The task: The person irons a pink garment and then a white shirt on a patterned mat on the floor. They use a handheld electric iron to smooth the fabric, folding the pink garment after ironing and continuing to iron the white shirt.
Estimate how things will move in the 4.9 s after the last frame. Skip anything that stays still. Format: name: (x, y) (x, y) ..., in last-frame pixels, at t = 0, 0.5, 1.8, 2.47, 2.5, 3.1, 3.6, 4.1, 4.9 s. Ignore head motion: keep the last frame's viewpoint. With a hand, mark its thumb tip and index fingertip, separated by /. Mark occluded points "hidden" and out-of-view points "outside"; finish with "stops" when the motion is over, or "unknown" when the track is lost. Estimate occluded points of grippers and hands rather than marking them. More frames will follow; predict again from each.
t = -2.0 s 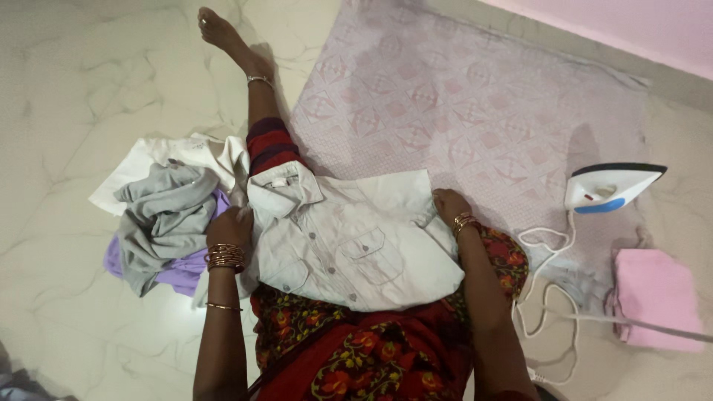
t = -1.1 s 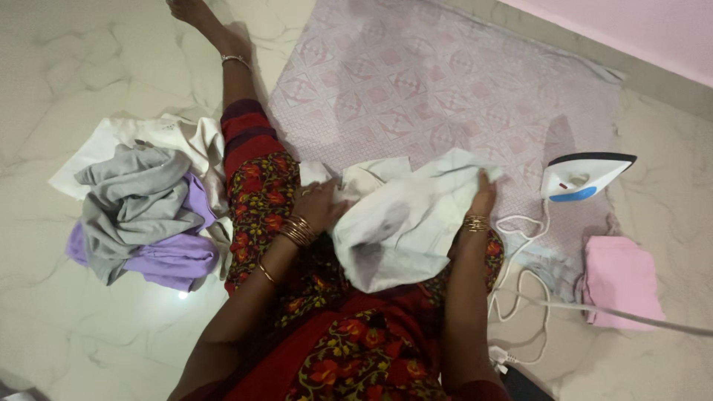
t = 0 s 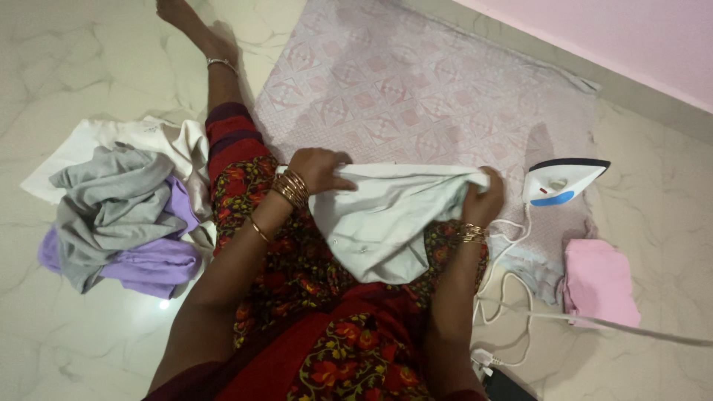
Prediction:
white button-up shirt: (384, 214) (406, 194) (363, 53) (366, 50) (365, 50) (361, 59) (363, 57) (360, 60) (374, 78)
left hand: (351, 183)/(346, 163) (317, 135)/(325, 121) (291, 88)/(269, 68) (315, 112)/(306, 96) (313, 109)/(305, 96) (265, 112)/(261, 105) (384, 184)/(401, 157) (410, 177)/(411, 167) (431, 197)/(428, 197)
right hand: (474, 178)/(483, 169) (531, 180)/(549, 176) (441, 121)/(446, 114) (399, 127)/(427, 117) (398, 127)/(425, 116) (431, 138)/(438, 126) (412, 172)/(407, 168) (437, 122)/(435, 119) (471, 126)/(482, 124)

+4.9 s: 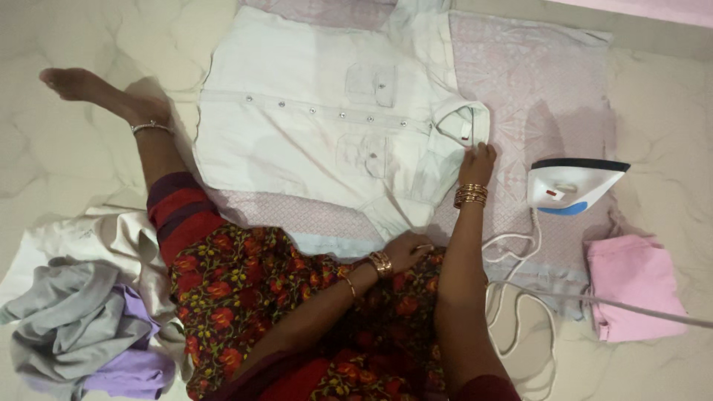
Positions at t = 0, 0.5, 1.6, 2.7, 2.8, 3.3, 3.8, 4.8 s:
white button-up shirt: (340, 115) (327, 117) (326, 131) (327, 138) (326, 139) (331, 132) (331, 126) (328, 124)
left hand: (431, 249)/(429, 246) (386, 218)/(376, 199) (387, 229)/(369, 211) (372, 237)/(369, 235) (379, 233)/(377, 228) (382, 250)/(379, 243) (364, 240)/(362, 232) (358, 228)/(363, 218)
right hand: (467, 145)/(481, 139) (437, 172)/(455, 164) (416, 207)/(415, 207) (426, 213)/(420, 207) (434, 210)/(430, 208) (421, 235)/(426, 231) (435, 214)/(440, 199) (428, 196)/(438, 193)

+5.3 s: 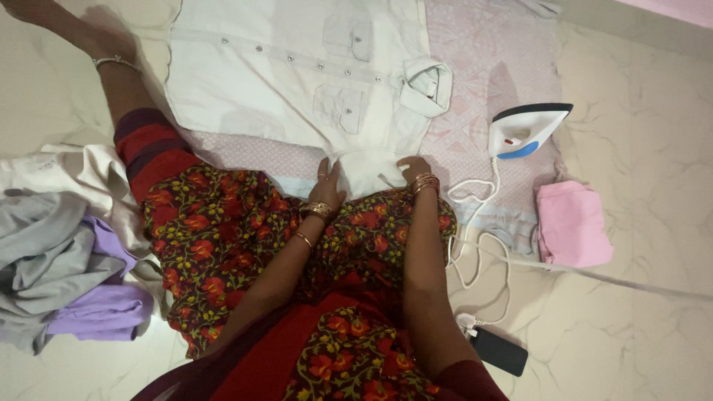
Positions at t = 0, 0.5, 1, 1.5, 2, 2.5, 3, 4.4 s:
white and blue electric iron: (526, 130) (526, 130) (531, 130) (485, 106) (390, 143) (397, 108) (397, 126) (396, 136)
left hand: (342, 194)/(336, 160) (389, 215)/(391, 197) (393, 226)/(395, 200) (391, 226)/(393, 199) (372, 187)/(367, 168) (358, 199)/(361, 161) (355, 196)/(361, 158) (359, 203)/(362, 162)
right hand: (407, 170)/(398, 163) (467, 154)/(470, 154) (522, 135)/(545, 156) (489, 120)/(512, 114) (390, 140)/(392, 120) (395, 107)/(407, 88) (396, 124)/(409, 105) (395, 130)/(408, 112)

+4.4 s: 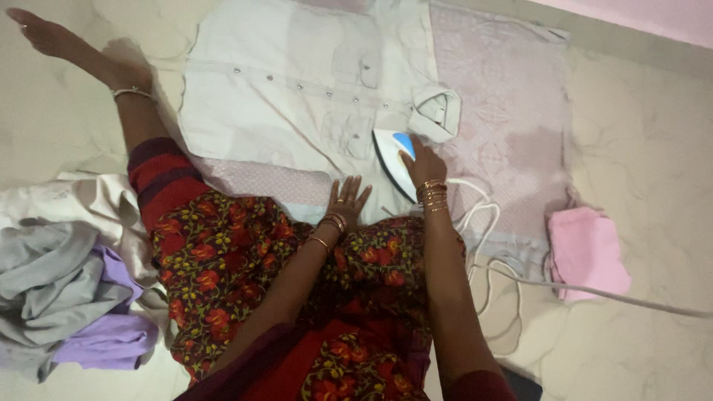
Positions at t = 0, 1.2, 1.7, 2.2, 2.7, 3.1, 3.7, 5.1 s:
white button-up shirt: (321, 91) (321, 91) (321, 91) (321, 91) (321, 91) (321, 91) (303, 95) (294, 99)
white and blue electric iron: (402, 160) (410, 147) (396, 182) (404, 184) (357, 161) (341, 145) (334, 144) (265, 114)
left hand: (367, 226)/(369, 184) (351, 215)/(369, 187) (366, 219)/(365, 190) (233, 174)/(224, 154) (232, 159)/(207, 137) (217, 151)/(186, 127) (187, 150)/(187, 152) (192, 152)/(188, 137)
right hand: (401, 154)/(414, 135) (406, 138)/(423, 124) (392, 181)/(400, 161) (400, 181)/(413, 165) (348, 153)/(359, 135) (332, 133)/(347, 120) (324, 132)/(341, 118) (248, 102)/(262, 85)

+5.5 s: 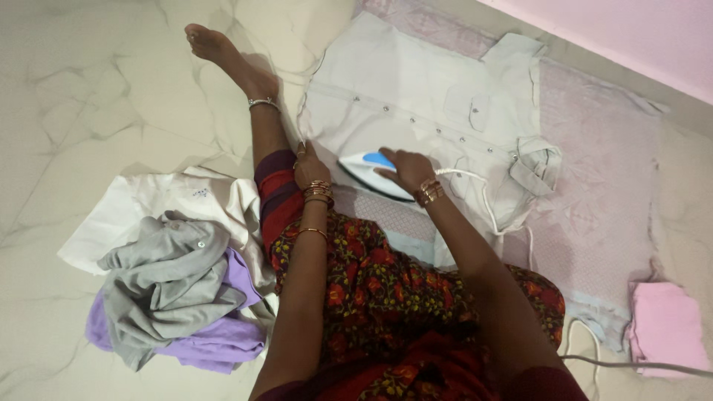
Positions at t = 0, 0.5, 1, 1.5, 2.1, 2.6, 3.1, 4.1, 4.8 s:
white and blue electric iron: (379, 174) (373, 144) (367, 146) (359, 164) (351, 124) (354, 172) (350, 146) (346, 169) (384, 195)
left hand: (312, 162)/(306, 141) (314, 163)/(305, 141) (316, 162)/(304, 141) (320, 151)/(300, 139) (311, 146)/(311, 150) (291, 142)/(304, 146) (288, 140)/(296, 141) (280, 139)/(291, 131) (293, 142)/(297, 141)
right hand: (375, 171)/(381, 154) (372, 135)/(387, 121) (365, 139)/(377, 123) (356, 158)/(369, 142) (348, 113)/(362, 98) (346, 170)/(353, 150) (346, 136)/(361, 122) (337, 167)/(343, 146) (382, 195)/(388, 174)

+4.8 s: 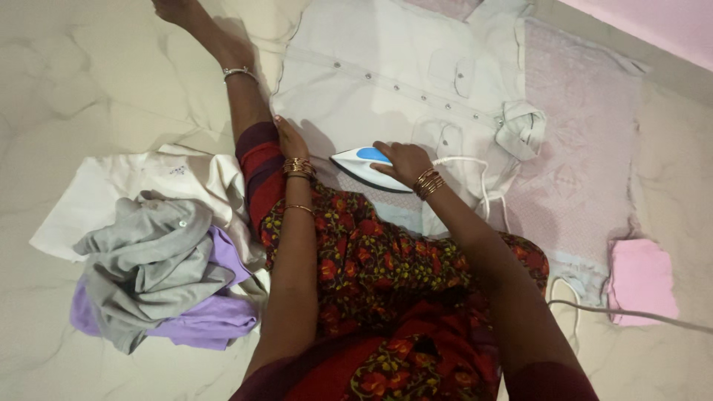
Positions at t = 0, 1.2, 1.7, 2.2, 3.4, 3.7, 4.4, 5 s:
white and blue electric iron: (373, 167) (374, 168) (373, 132) (378, 112) (391, 128) (394, 127) (409, 163) (421, 131)
left hand: (275, 114)/(279, 114) (278, 117)/(279, 116) (344, 136)/(319, 113) (345, 149)/(321, 119) (354, 159)/(326, 128) (356, 163)/(331, 130) (356, 157)/(329, 136) (355, 163)/(330, 139)
right hand: (371, 167)/(376, 146) (373, 164)/(380, 145) (372, 123)/(390, 112) (378, 102)/(396, 89) (389, 114)/(407, 109) (391, 115)/(405, 101) (407, 145)/(418, 150) (419, 114)/(433, 115)

